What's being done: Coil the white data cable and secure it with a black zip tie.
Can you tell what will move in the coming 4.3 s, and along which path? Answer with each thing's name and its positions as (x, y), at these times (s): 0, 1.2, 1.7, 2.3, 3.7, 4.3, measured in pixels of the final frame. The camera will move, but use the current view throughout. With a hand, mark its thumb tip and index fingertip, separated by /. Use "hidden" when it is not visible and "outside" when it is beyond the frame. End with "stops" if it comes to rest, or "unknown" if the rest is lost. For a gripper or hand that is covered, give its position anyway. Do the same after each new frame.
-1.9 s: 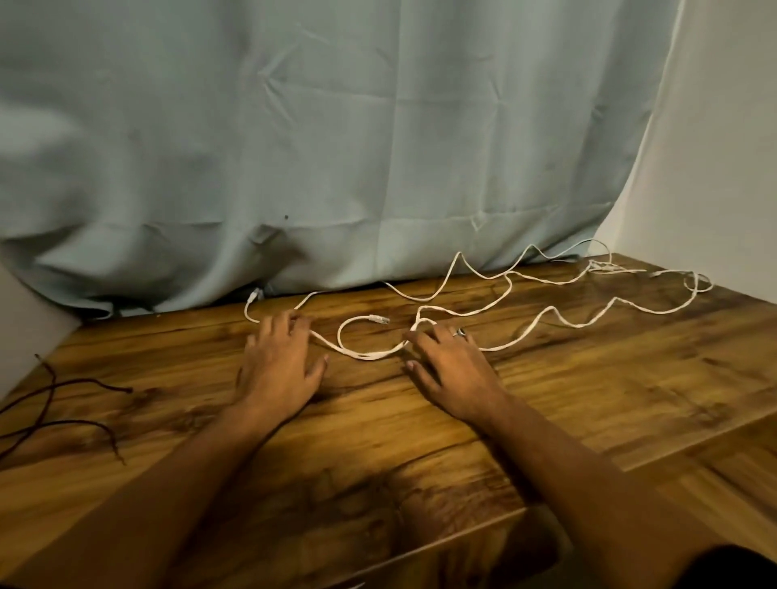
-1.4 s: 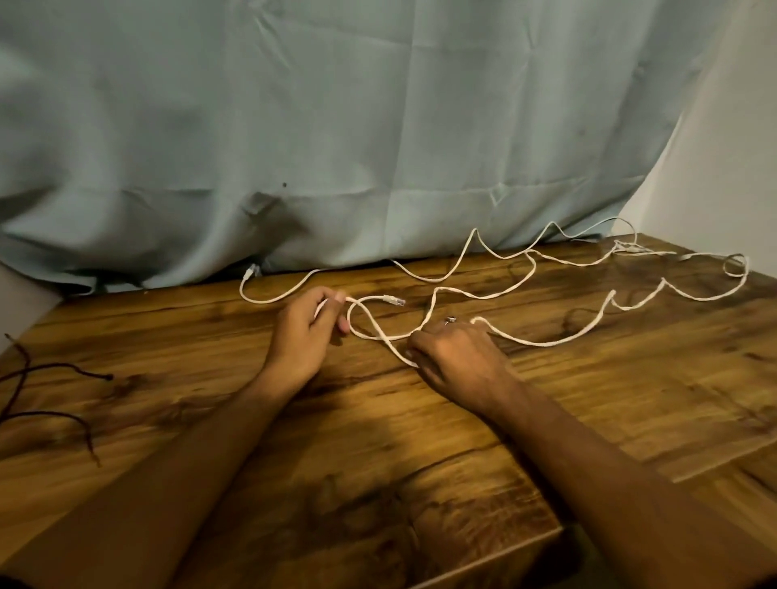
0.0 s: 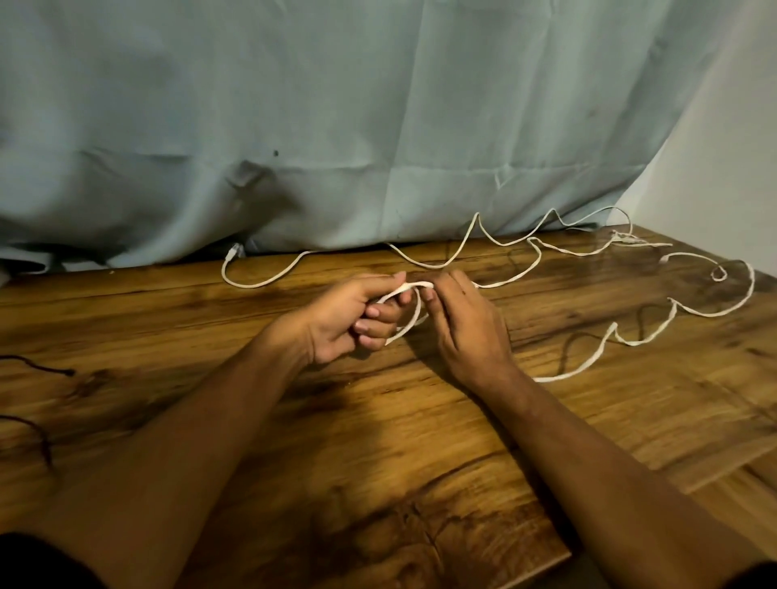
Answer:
white data cable: (565, 374) (502, 302) (500, 343) (393, 307) (383, 299) (356, 286)
left hand: (407, 278)/(403, 302) (351, 244)/(367, 250) (374, 275)/(390, 290) (387, 279)/(394, 300) (385, 276)/(399, 304) (363, 253)/(379, 259)
right hand: (429, 288)/(424, 293) (391, 335)/(401, 336) (387, 325)/(391, 319) (417, 296)/(418, 293) (423, 283)/(410, 259) (385, 327)/(397, 318)

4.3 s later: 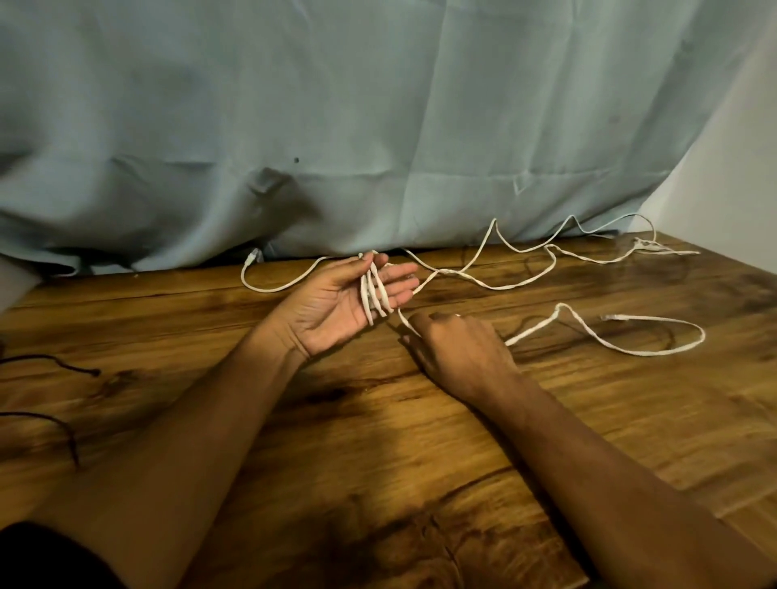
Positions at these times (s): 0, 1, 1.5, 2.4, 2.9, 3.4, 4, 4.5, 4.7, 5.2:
white data cable: (375, 293) (392, 326) (411, 339) (396, 331) (395, 332) (399, 324) (403, 329) (408, 328) (404, 308) (360, 283)
left hand: (382, 260)/(398, 266) (406, 317)/(414, 330) (423, 298)/(405, 324) (398, 298)/(397, 319) (391, 295)/(393, 320) (403, 286)/(390, 316) (409, 284)/(411, 321) (422, 293)/(421, 319) (398, 265)/(400, 289) (348, 240)/(365, 255)
right hand: (402, 334)/(414, 325) (427, 294)/(436, 284) (437, 297)/(431, 318) (412, 319)/(418, 313) (410, 332)/(403, 337) (415, 319)/(418, 313) (417, 322)/(421, 317) (417, 314)/(420, 310) (419, 297)/(423, 313) (392, 338)/(402, 335)

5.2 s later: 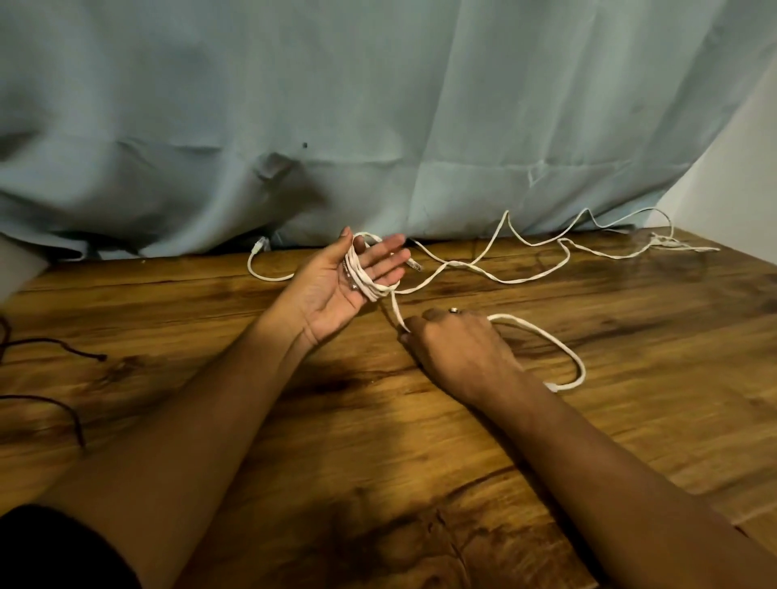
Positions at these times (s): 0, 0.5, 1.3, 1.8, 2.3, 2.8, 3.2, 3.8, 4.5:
white data cable: (368, 272) (376, 304) (419, 313) (389, 267) (357, 263) (378, 276) (391, 283) (403, 324) (399, 331)
left hand: (357, 227)/(374, 243) (390, 266)/(401, 290) (425, 273)/(427, 299) (369, 230)/(375, 246) (332, 224)/(346, 233) (366, 240)/(389, 243) (392, 251)/(414, 261) (417, 279)/(420, 301) (434, 312)/(415, 323)
right hand: (400, 329)/(409, 327) (396, 329)/(393, 317) (450, 289)/(434, 266) (437, 303)/(428, 281) (415, 324)/(391, 305) (398, 322)/(386, 318) (400, 318)/(391, 320) (422, 300)/(417, 248) (420, 313)/(427, 305)

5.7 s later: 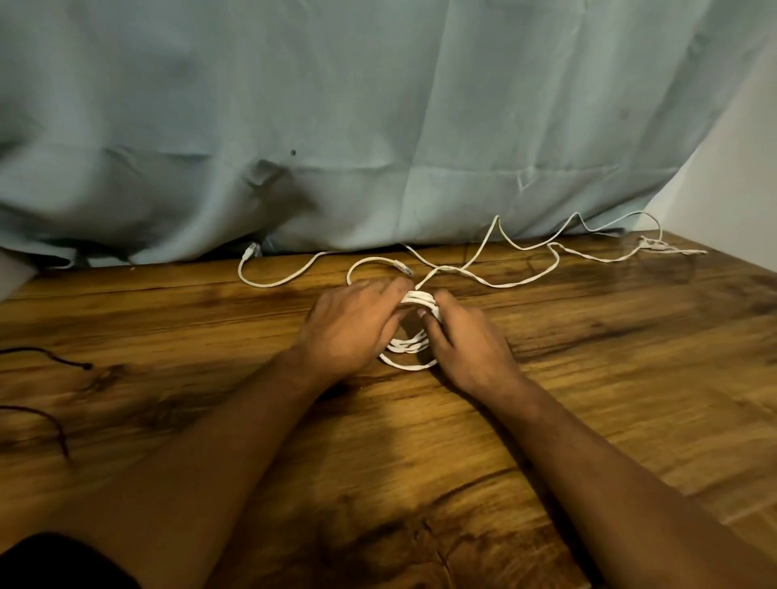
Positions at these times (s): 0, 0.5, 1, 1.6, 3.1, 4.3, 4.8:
white data cable: (410, 330) (402, 330) (413, 325) (402, 317) (407, 310) (411, 318) (408, 327)
left hand: (405, 311)/(412, 281) (400, 301)/(391, 291) (415, 307)/(399, 313) (396, 296)/(383, 304) (392, 291)/(387, 279) (421, 294)/(424, 313) (415, 309)/(414, 330)
right hand: (418, 311)/(428, 317) (408, 312)/(419, 300) (430, 290)/(440, 300) (418, 300)/(434, 263) (415, 302)/(427, 302) (428, 304)/(436, 300) (425, 314)/(431, 310)

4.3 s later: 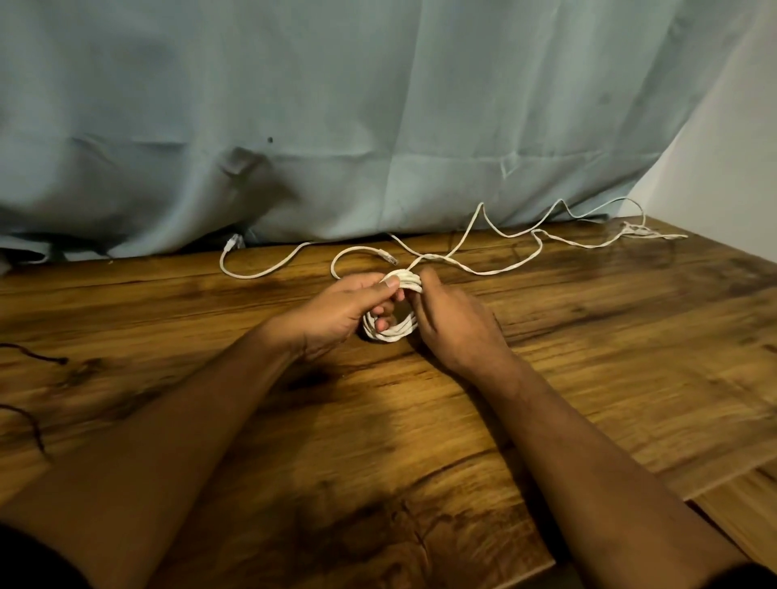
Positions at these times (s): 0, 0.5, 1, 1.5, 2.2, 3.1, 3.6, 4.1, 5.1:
white data cable: (392, 306) (390, 315) (313, 315) (43, 287) (36, 304) (347, 286) (345, 286) (353, 296) (359, 298)
black zip tie: (12, 408) (12, 408) (12, 408) (12, 408) (185, 356) (360, 305) (369, 301) (371, 307) (363, 297)
left hand: (401, 281)/(405, 300) (396, 297)/(395, 317) (307, 287)/(309, 311) (11, 265)/(37, 279) (17, 275)/(31, 295) (339, 271)/(349, 287) (342, 263)/(344, 285) (336, 251)/(359, 293) (344, 266)/(356, 280)
right hand: (410, 292)/(418, 287) (407, 302)/(413, 298) (332, 312)/(352, 314) (58, 396)/(94, 378) (203, 355)/(198, 357) (362, 316)/(350, 309) (373, 307)/(369, 312) (365, 296)/(361, 300) (365, 294)/(364, 303)

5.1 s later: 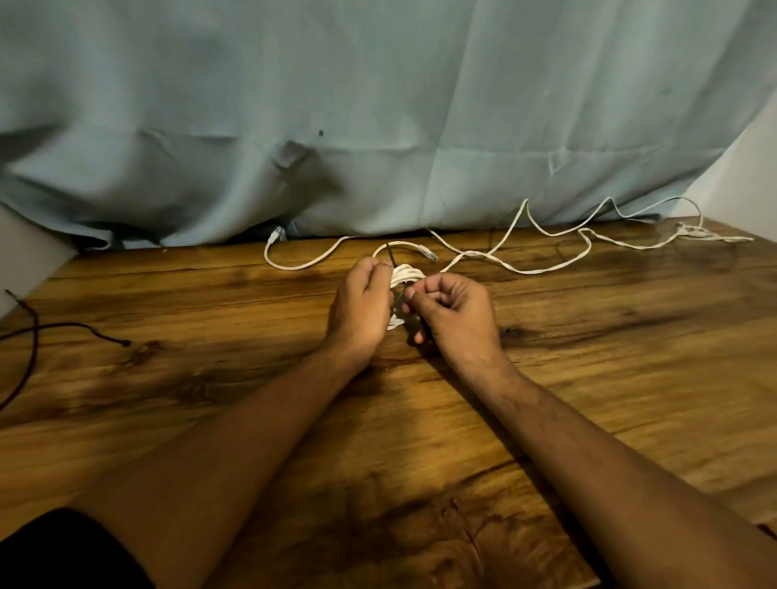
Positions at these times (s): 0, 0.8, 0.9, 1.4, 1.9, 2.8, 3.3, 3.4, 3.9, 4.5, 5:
white data cable: (404, 291) (377, 288) (377, 288) (376, 289) (371, 287) (378, 290) (401, 298) (406, 300) stops
black zip tie: (407, 291) (360, 324) (357, 328) (360, 330) (379, 299) (437, 317) (419, 339) stops
left hand: (391, 259)/(402, 274) (362, 251)/(365, 265) (363, 253)/(366, 266) (356, 251)/(358, 267) (356, 246)/(357, 264) (363, 254)/(365, 267) (398, 265)/(399, 277) (402, 268)/(404, 280) stops
right hand: (409, 288)/(408, 297) (464, 269)/(449, 244) (450, 281)/(442, 259) (382, 349)/(343, 335) (403, 305)/(394, 293) (495, 242)/(489, 231) (447, 270)/(440, 269) (445, 272)/(439, 269) (439, 275)/(435, 267) (437, 276)/(433, 269) (444, 270)/(440, 259)

